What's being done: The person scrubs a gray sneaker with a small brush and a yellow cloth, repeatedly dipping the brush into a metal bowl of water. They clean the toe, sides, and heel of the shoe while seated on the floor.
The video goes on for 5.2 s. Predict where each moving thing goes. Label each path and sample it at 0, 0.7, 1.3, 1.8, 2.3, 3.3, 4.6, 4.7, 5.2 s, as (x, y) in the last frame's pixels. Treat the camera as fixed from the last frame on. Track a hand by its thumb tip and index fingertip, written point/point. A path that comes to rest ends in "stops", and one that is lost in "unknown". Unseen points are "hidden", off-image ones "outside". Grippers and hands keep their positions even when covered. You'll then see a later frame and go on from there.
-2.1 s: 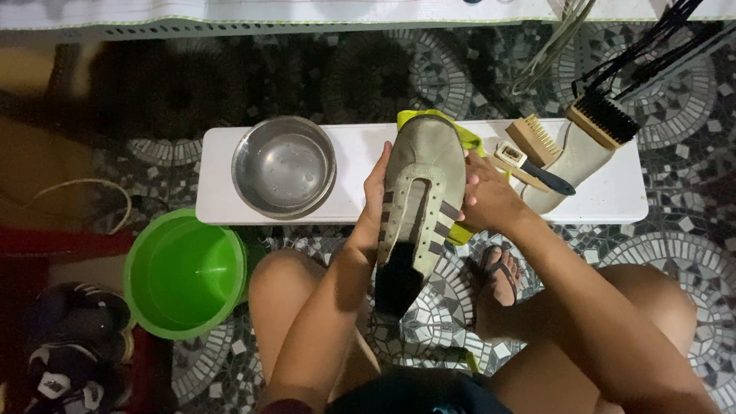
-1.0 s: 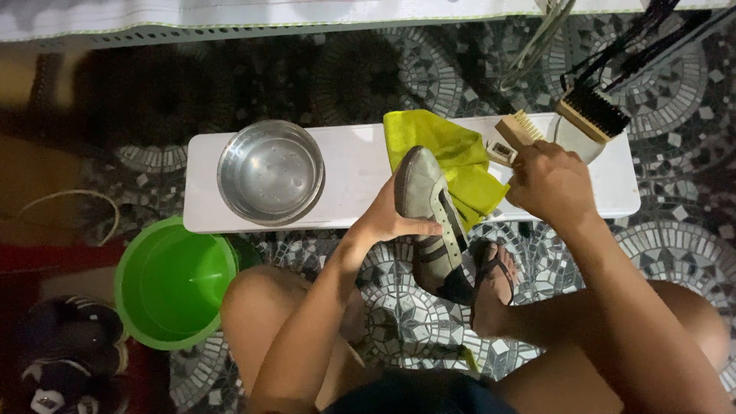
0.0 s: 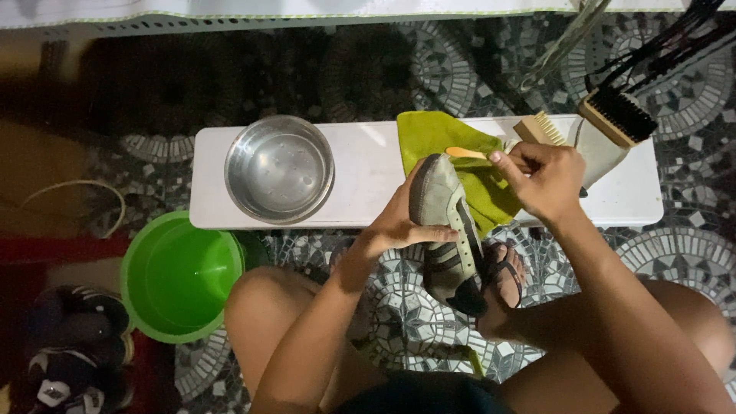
gray sneaker with dark stripes: (446, 231) (444, 229) (441, 232) (446, 230) (446, 233) (446, 233) (461, 233) (458, 232) (451, 212)
small wooden toothbrush: (499, 159) (489, 170) (490, 161) (486, 183) (486, 177) (559, 123) (535, 150) (542, 149) (538, 129)
left hand: (455, 237)/(444, 155) (456, 230)/(442, 143) (465, 228)/(450, 146) (457, 234)/(443, 157) (462, 235)/(449, 157) (468, 231)/(459, 160) (496, 195)/(489, 170) (496, 194)/(488, 165) (480, 166)/(480, 152)
right hand: (492, 157)/(519, 180) (480, 163)/(503, 195) (482, 159)/(512, 185) (480, 177)/(519, 188) (481, 170)/(535, 177) (552, 123)/(582, 150) (542, 124)/(526, 160) (542, 117)/(538, 157) (523, 96)/(551, 143)

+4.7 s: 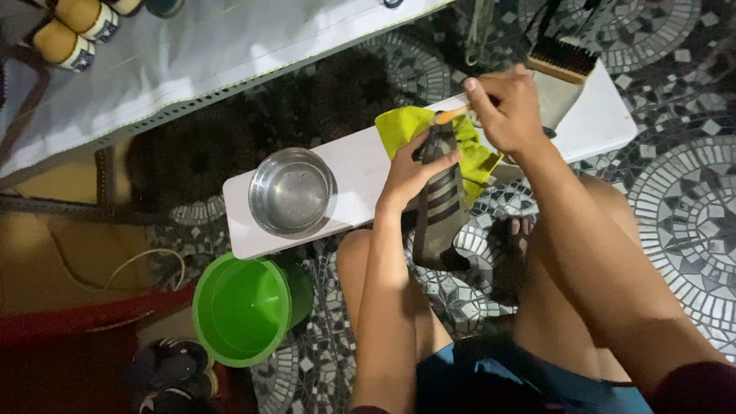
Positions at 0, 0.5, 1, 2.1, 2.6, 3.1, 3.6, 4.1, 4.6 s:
gray sneaker with dark stripes: (440, 195) (429, 180) (430, 182) stops
small wooden toothbrush: (481, 105) (480, 91) (496, 80) (475, 100) (473, 111) (472, 115) (470, 115) (477, 109) (482, 107)
left hand: (457, 153)/(450, 133) (438, 135)/(440, 125) (445, 143)/(441, 127) (445, 142)/(442, 126) (445, 143)/(440, 129) (445, 138)/(441, 122) stops
right hand: (468, 80)/(483, 113) (459, 69)/(495, 98) (470, 67)/(494, 95) (448, 83)/(476, 109) (454, 87)/(482, 113) (458, 86)/(482, 116) (460, 88)/(478, 119) (463, 83)/(487, 112) (463, 84)/(487, 113)

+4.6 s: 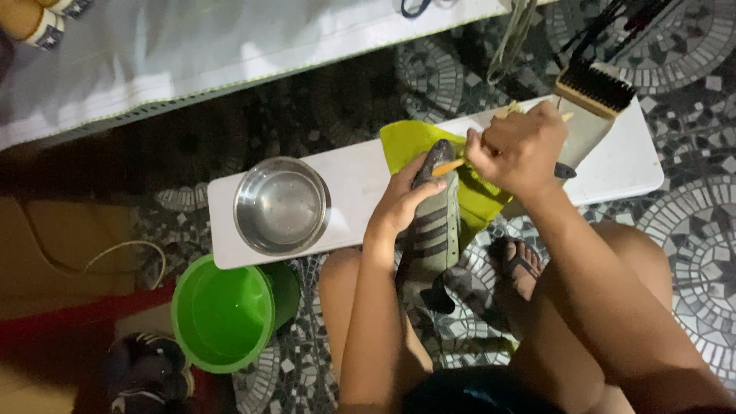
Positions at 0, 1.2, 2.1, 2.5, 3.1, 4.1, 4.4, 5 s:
gray sneaker with dark stripes: (430, 224) (433, 224) (432, 223) (433, 225) (432, 223) (433, 226) (430, 227) (417, 264)
small wooden toothbrush: (499, 145) (498, 136) (496, 136) (488, 151) (500, 125) (518, 115) (518, 141) (510, 181)
left hand: (452, 181)/(448, 153) (448, 181)/(447, 153) (450, 176)/(452, 145) (445, 180)/(446, 152) (443, 184)/(442, 157) (447, 187)/(443, 156) (438, 188)/(428, 159) (422, 230)/(404, 191)
right hand: (481, 117)/(503, 152) (488, 116)/(506, 152) (484, 118)/(497, 155) (479, 121)/(494, 158) (493, 107)/(503, 147) (509, 86)/(524, 123) (517, 130)/(528, 143) (514, 170)/(524, 166)

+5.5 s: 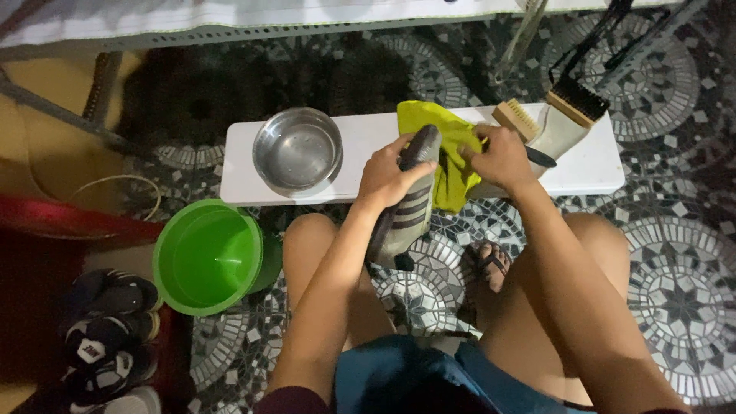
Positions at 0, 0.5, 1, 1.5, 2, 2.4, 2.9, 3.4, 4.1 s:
gray sneaker with dark stripes: (407, 199) (408, 209) (411, 202) (416, 189) (421, 200) (416, 198) (394, 179) (423, 176) (431, 153)
small wooden toothbrush: (504, 163) (500, 171) (500, 171) (500, 171) (500, 171) (502, 174) (504, 178) (505, 180) (540, 133)
yellow cloth: (446, 147) (432, 132) (434, 135) (452, 137) (438, 134) (457, 139) (445, 147) (462, 148) (462, 148)
left hand: (435, 162)/(419, 134) (448, 171)/(423, 154) (455, 168)/(423, 143) (431, 164)/(423, 127) (449, 166)/(435, 142) (404, 149)/(437, 139) (342, 119)/(414, 99) (405, 123)/(417, 124) (398, 97)/(416, 111)
right hand: (463, 147)/(470, 142) (439, 117)/(448, 114) (433, 104)/(438, 147) (490, 86)/(474, 115) (459, 111)/(429, 118) (506, 82)/(460, 109) (433, 155)/(434, 129) (501, 171)/(512, 168) (550, 145)/(548, 143)

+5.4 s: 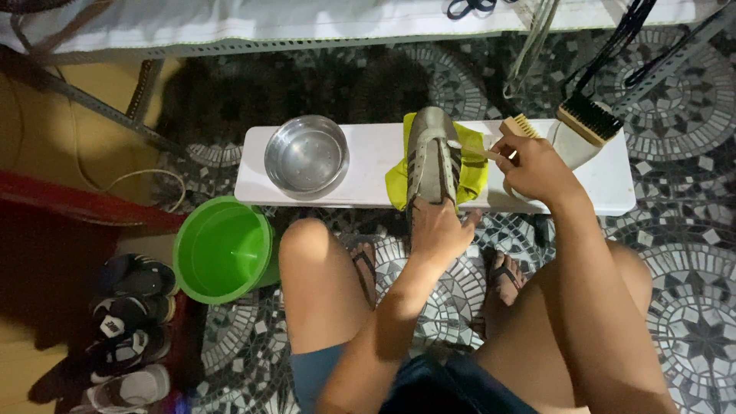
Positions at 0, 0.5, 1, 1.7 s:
left hand: (481, 203)/(445, 198) (473, 217)/(441, 218) (486, 204)/(440, 199) (428, 163)/(420, 147)

